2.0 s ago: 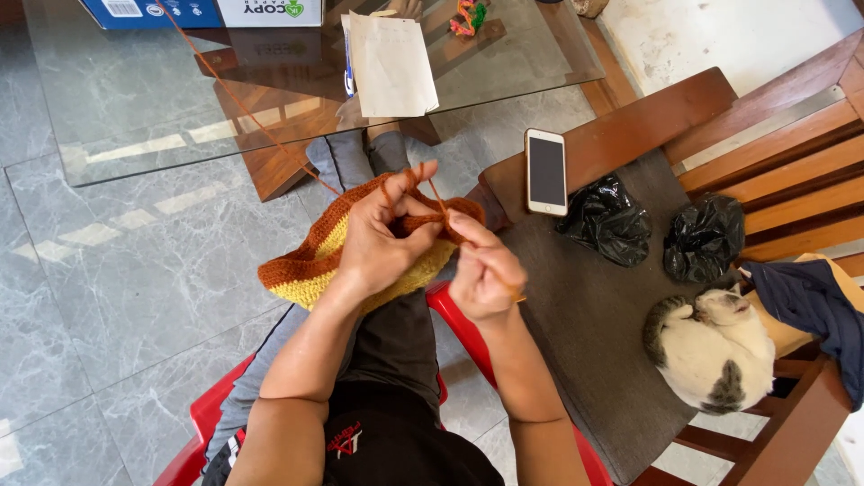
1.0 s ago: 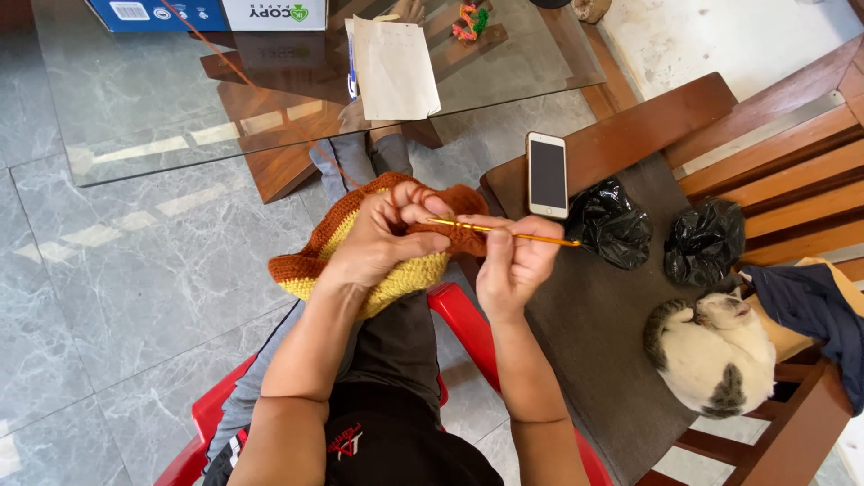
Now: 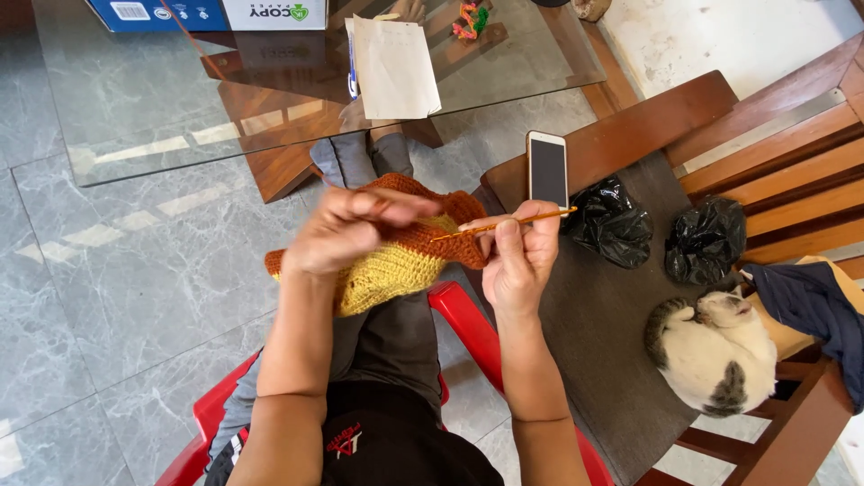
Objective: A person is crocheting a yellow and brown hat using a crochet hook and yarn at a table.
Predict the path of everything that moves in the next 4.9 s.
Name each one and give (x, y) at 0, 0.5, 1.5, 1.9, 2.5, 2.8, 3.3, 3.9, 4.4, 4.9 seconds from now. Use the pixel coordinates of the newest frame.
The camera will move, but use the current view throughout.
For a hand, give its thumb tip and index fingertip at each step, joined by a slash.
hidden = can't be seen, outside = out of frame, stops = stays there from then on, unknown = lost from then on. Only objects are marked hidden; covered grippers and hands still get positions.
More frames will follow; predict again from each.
gold crochet hook: (502, 224) (466, 244) (502, 229) (504, 232) (491, 258) (457, 244) (549, 250) (523, 235) (522, 234) (497, 236)
left hand: (382, 238)/(410, 216) (461, 237)/(431, 152) (440, 237)/(447, 213) (394, 193)/(404, 185) (453, 232)/(388, 138) (455, 252)/(391, 139) (420, 256)/(408, 153) (434, 225)/(437, 207) (441, 228)/(438, 217) (442, 223)/(439, 209)
right hand: (508, 222)/(518, 218) (451, 238)/(462, 247) (508, 227)/(514, 225) (513, 226)/(517, 221) (479, 249)/(492, 257) (447, 250)/(457, 256) (559, 252)/(564, 253) (529, 234)/(535, 233) (527, 235)/(533, 233) (479, 232)/(479, 226)

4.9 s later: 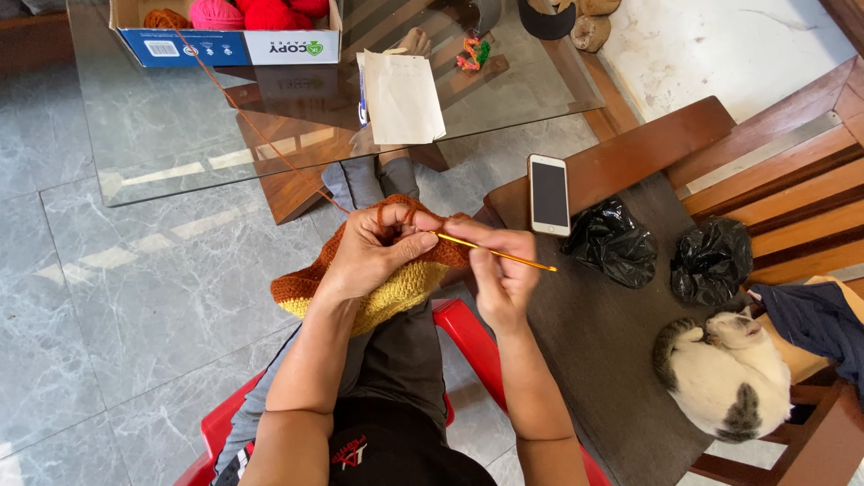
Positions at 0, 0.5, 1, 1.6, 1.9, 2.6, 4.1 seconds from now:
left hand: (442, 240)/(440, 226) (391, 199)/(341, 135) (400, 258)/(383, 160) (431, 224)/(365, 146) (424, 220)/(372, 151) (426, 220)/(372, 147) (445, 267)/(418, 164)
right hand: (478, 247)/(477, 242) (495, 243)/(487, 241) (475, 244)/(473, 244) (497, 257)/(481, 264) (495, 260)/(489, 261) (466, 251)/(467, 244) (502, 246)/(497, 242)

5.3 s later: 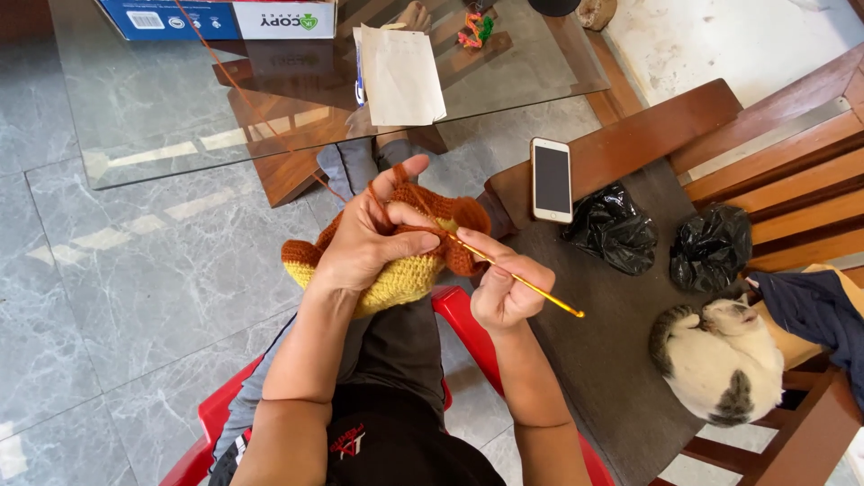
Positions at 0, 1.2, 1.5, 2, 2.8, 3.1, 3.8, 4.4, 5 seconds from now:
gold crochet hook: (516, 275) (516, 273) (519, 261) (476, 248) (475, 260) (494, 265) (510, 281) (540, 260) (520, 283)
left hand: (439, 246)/(423, 158) (430, 245)/(425, 181) (445, 250)/(441, 189) (447, 238)/(417, 160) (451, 244)/(427, 169) (444, 246)/(428, 167) (450, 268)/(442, 183) (417, 216)/(422, 181) (435, 271)/(421, 158)
right hand: (505, 271)/(502, 267) (506, 267)/(505, 264) (513, 259)/(509, 256) (474, 249)/(467, 241) (463, 259)/(462, 248) (489, 265)/(482, 252) (514, 284)/(509, 277) (553, 266)/(531, 258) (526, 285)/(514, 277)

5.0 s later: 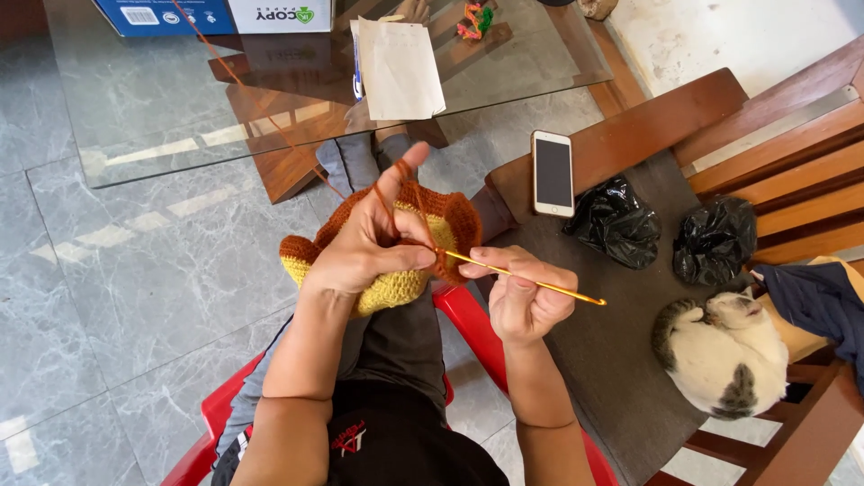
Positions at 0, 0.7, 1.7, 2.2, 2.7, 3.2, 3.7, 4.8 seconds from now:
gold crochet hook: (521, 277) (495, 257) (516, 267) (511, 256) (535, 252) (504, 262) (473, 256) (480, 261)
left hand: (434, 266)/(419, 151) (451, 264)/(404, 144) (443, 262)/(406, 145) (433, 215)/(380, 131) (399, 229)/(382, 219) (439, 246)/(395, 136) (461, 268)/(411, 149) (456, 243)/(395, 143)
right hand: (527, 279)/(515, 271) (496, 259)/(497, 256) (521, 270)/(524, 264) (513, 255)/(499, 256) (539, 250)/(528, 247) (505, 262)/(508, 260) (468, 266)/(472, 261) (476, 267)/(483, 263)

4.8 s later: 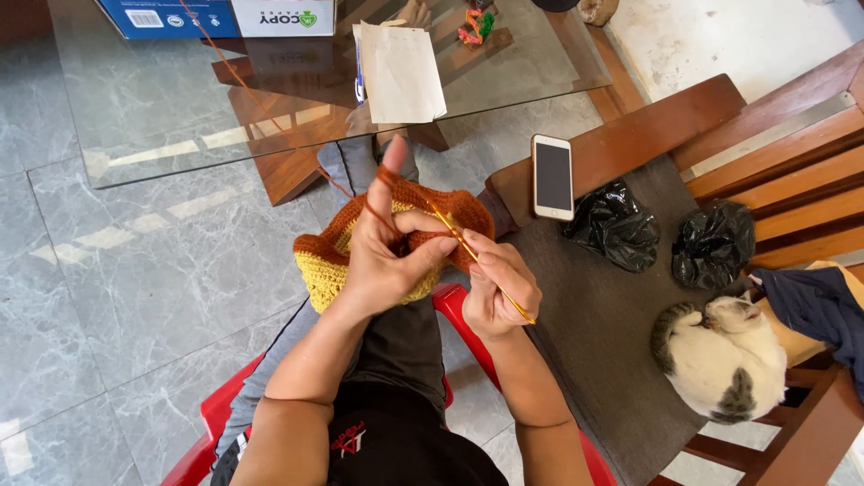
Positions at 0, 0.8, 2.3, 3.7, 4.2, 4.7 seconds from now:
gold crochet hook: (481, 262) (468, 257) (519, 273) (486, 253) (476, 251) (474, 259)
left hand: (457, 244)/(397, 146) (460, 251)/(409, 147) (432, 255)/(429, 172) (447, 237)/(409, 146) (456, 237)/(385, 141) (442, 232)/(378, 138)
right hand: (477, 268)/(483, 264) (459, 261)/(460, 262) (528, 276)/(522, 270) (472, 253)/(484, 253) (463, 249)/(470, 250) (460, 257)/(464, 261)

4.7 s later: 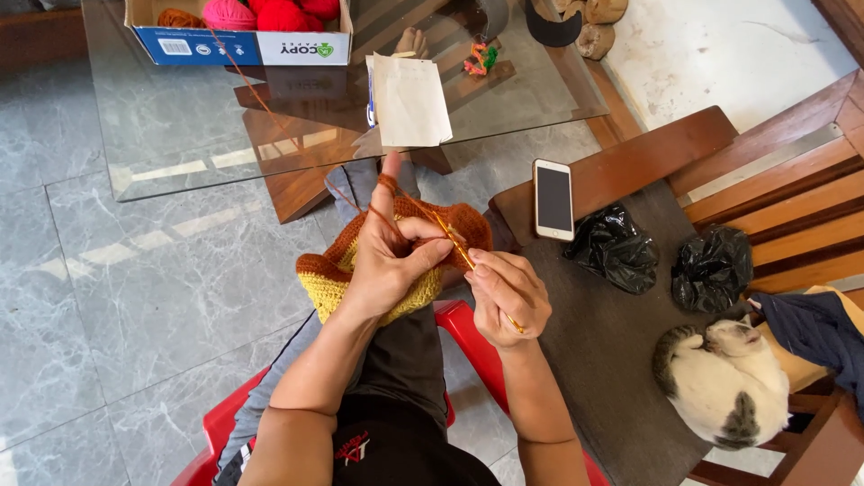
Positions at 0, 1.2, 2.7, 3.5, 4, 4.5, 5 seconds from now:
yellow and brown crocheted hat: (389, 261) (389, 261) (392, 262) (397, 266) (395, 263) (396, 267) (400, 279)
gold crochet hook: (479, 273) (516, 276) (505, 254) (501, 272) (479, 265) (501, 252) (503, 270)
left hand: (449, 246)/(391, 159) (444, 259)/(422, 178) (476, 274)/(447, 183) (451, 274)/(446, 202) (461, 271)/(453, 198) (449, 271)/(456, 215) (434, 310)/(454, 250)
right hand: (466, 271)/(470, 273) (518, 280)/(516, 278) (509, 251)/(508, 250) (480, 268)/(491, 268) (472, 261)/(459, 255) (507, 251)/(503, 246) (518, 265)/(508, 264)

